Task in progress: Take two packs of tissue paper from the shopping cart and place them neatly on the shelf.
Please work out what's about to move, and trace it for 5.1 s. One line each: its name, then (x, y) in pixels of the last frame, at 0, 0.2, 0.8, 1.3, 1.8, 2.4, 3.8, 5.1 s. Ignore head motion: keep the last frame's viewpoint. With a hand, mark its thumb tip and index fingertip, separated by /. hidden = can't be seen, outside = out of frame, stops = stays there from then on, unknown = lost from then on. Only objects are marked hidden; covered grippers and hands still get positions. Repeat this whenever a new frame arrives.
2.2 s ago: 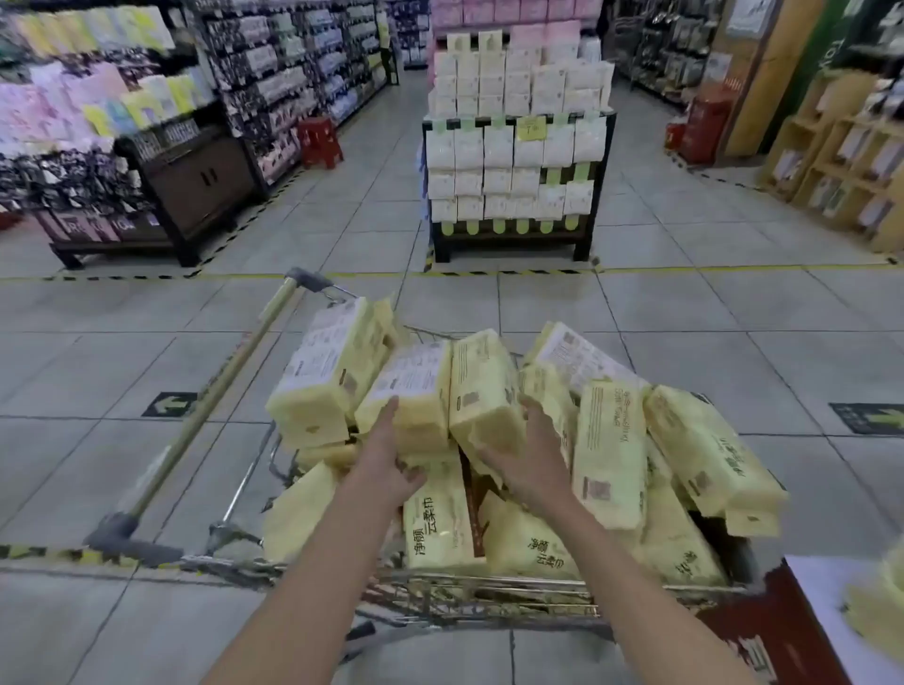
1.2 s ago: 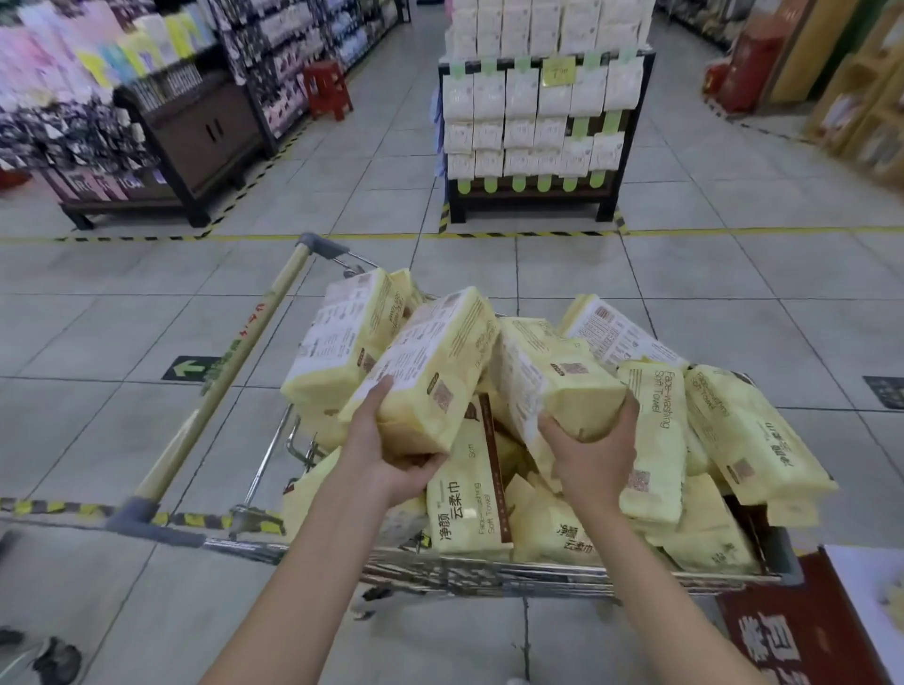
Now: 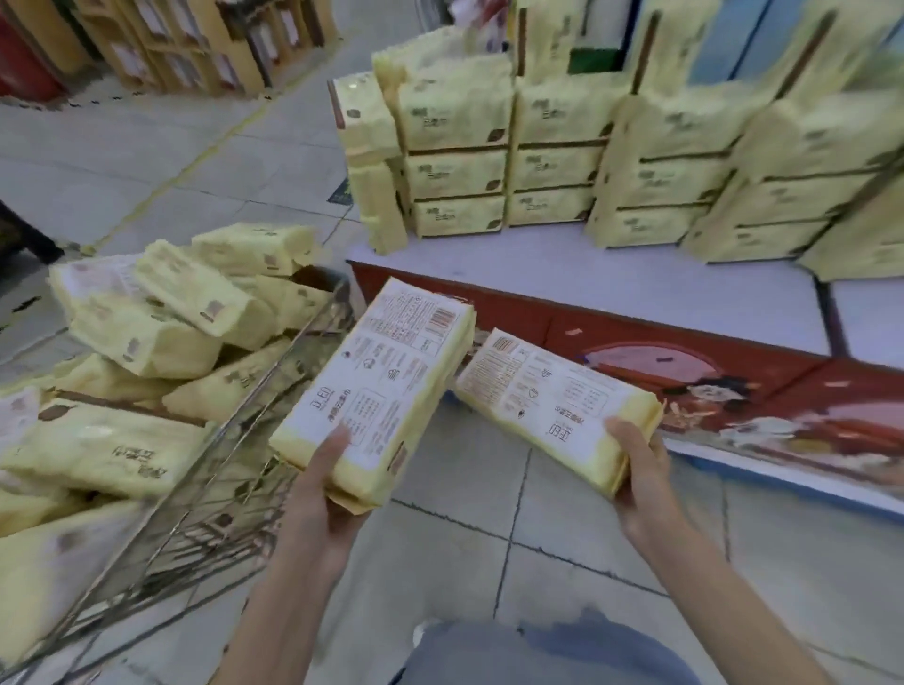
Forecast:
yellow tissue pack: (374, 393) (552, 371) (797, 379) outside outside outside outside outside
yellow tissue pack: (558, 410) (712, 465) outside outside outside outside outside outside
left hand: (350, 431)/(352, 406) (541, 399)/(530, 377) (797, 385)/(793, 373) outside outside outside outside outside
right hand: (596, 419)/(610, 401) (770, 486)/(779, 468) outside outside outside outside outside outside

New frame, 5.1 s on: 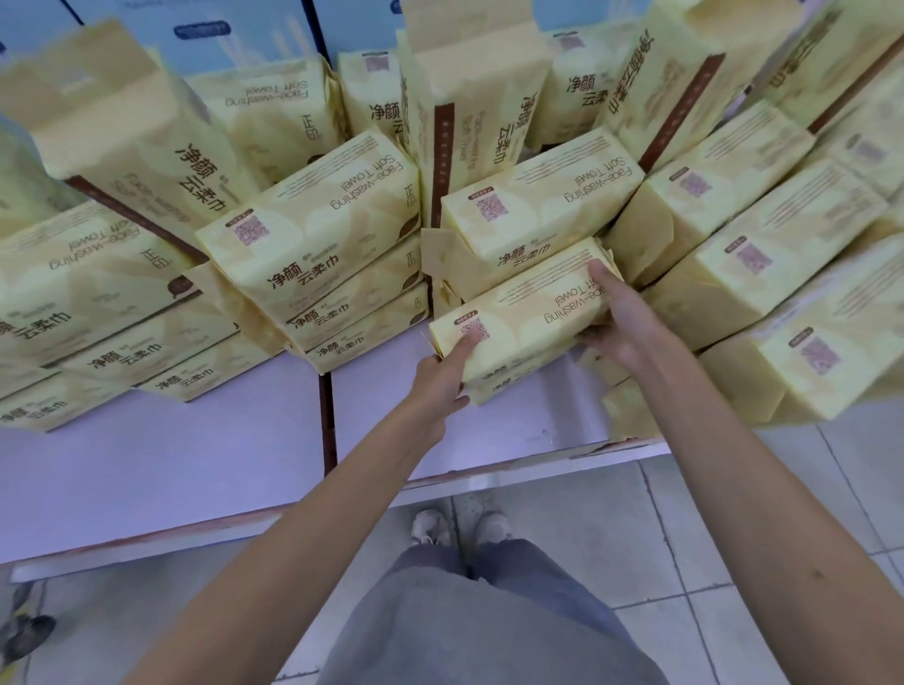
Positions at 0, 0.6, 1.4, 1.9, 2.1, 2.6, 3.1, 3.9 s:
left hand: (478, 332)/(476, 350) (493, 315)/(481, 337) (439, 429)/(428, 420) outside/(397, 679) outside outside outside outside
right hand: (584, 265)/(570, 277) (584, 262)/(577, 301) (525, 420)/(519, 425) (467, 575)/(458, 553) (407, 633)/(395, 609) outside outside outside

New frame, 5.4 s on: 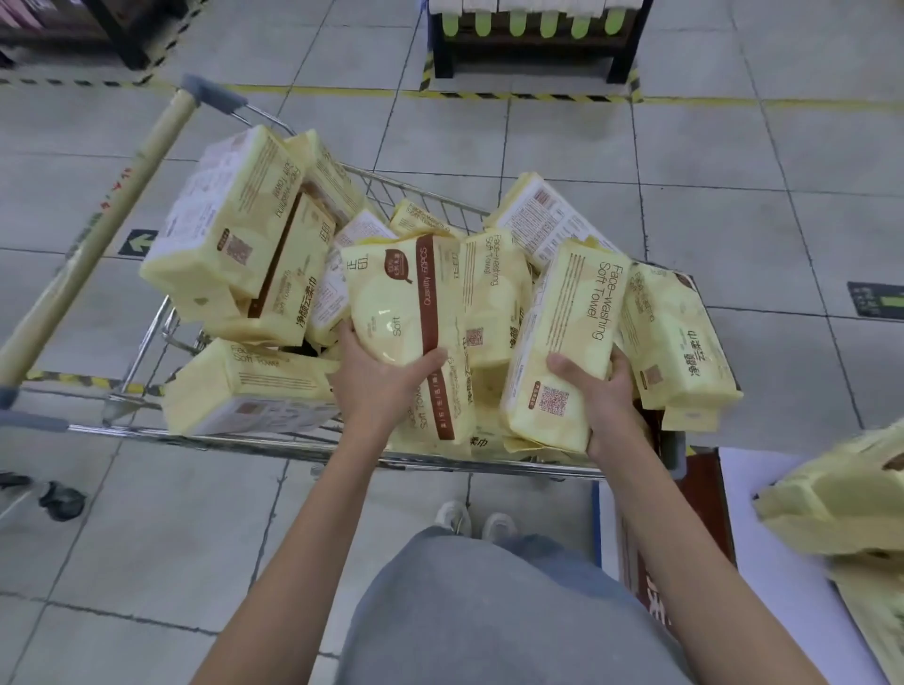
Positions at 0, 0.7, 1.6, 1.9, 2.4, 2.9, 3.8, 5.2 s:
yellow tissue pack: (568, 343) (553, 440) outside outside outside outside hidden hidden
yellow tissue pack: (407, 339) (418, 405) outside outside outside outside hidden hidden
left hand: (451, 345)/(360, 314) (434, 423)/(398, 372) outside/(460, 631) outside outside outside unknown
right hand: (544, 360)/(590, 338) (525, 448)/(567, 430) outside outside outside unknown

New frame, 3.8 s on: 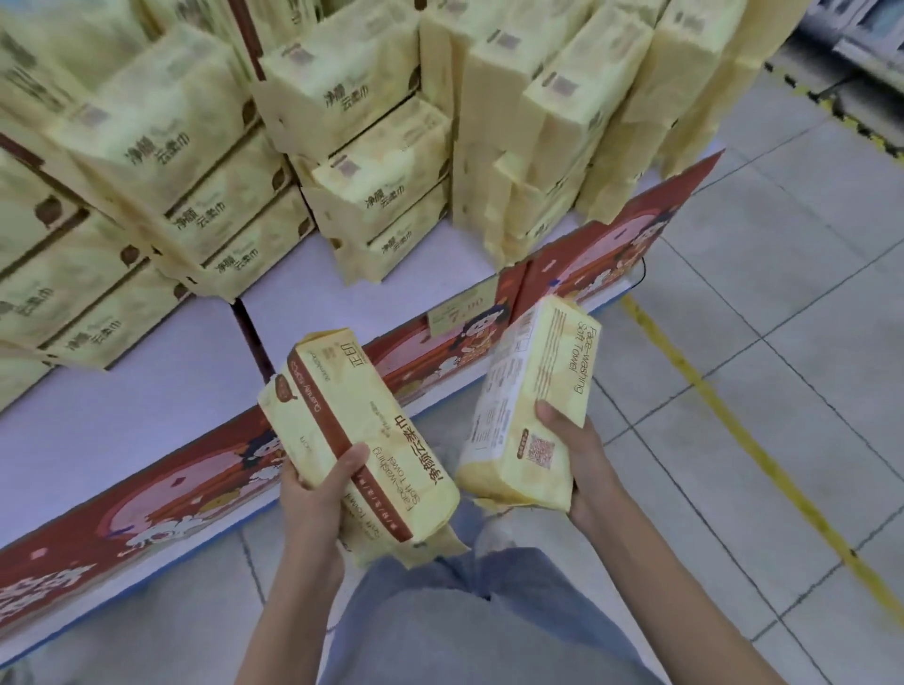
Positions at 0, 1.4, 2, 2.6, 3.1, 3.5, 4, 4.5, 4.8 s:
yellow tissue pack: (530, 403) (385, 91) stops
yellow tissue pack: (360, 445) (317, 281) (326, 279) (358, 318) (389, 306) (414, 290) (429, 244) (420, 265) (436, 248)
left hand: (362, 446)/(326, 434) (321, 263)/(281, 278) (331, 258)/(290, 279) (367, 284)/(323, 300) (355, 276)/(349, 295) (402, 256)/(387, 292) (429, 271)/(379, 245) (386, 273)/(338, 306) (402, 262)/(404, 284)
right hand: (528, 412)/(527, 394) (351, 75)/(415, 130) (361, 83)/(420, 132) (334, 219)/(366, 243) (378, 214)/(395, 256) (432, 213)/(415, 236) (443, 213)/(428, 248) (432, 240)/(434, 253) (453, 227)/(457, 240)

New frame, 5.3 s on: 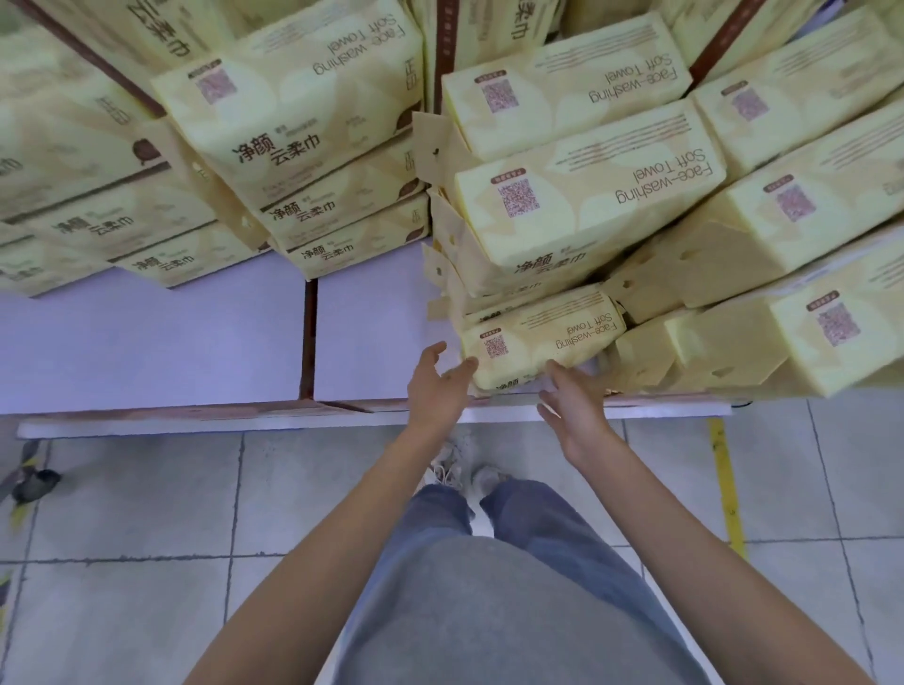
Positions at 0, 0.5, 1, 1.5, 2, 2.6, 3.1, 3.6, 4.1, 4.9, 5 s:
left hand: (470, 354)/(443, 341) (398, 515)/(380, 494) outside outside outside outside outside outside outside outside outside
right hand: (544, 361)/(559, 362) (485, 459)/(479, 426) (356, 627)/(338, 586) outside outside outside outside outside outside outside outside

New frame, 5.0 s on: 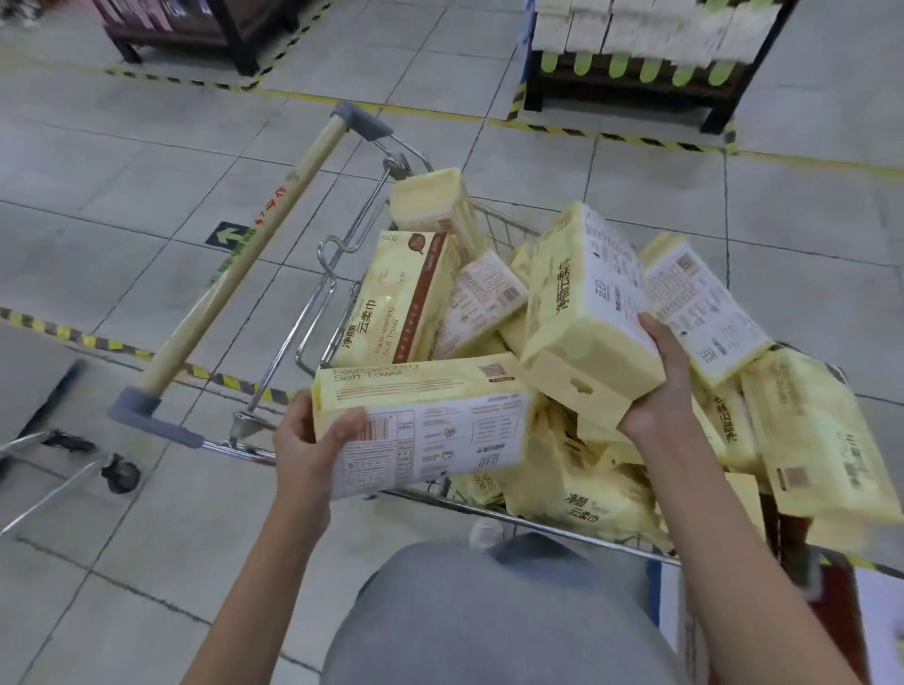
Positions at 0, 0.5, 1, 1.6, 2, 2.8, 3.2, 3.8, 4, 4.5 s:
yellow tissue pack: (421, 424) (439, 416) (416, 469) outside outside hidden hidden hidden hidden hidden
yellow tissue pack: (590, 311) (631, 390) (593, 608) outside outside hidden hidden hidden hidden hidden
left hand: (363, 418)/(351, 387) (381, 393)/(374, 381) (331, 434)/(361, 414) outside outside unknown
right hand: (632, 318)/(601, 312) (675, 418)/(638, 399) outside/(572, 658) outside unknown

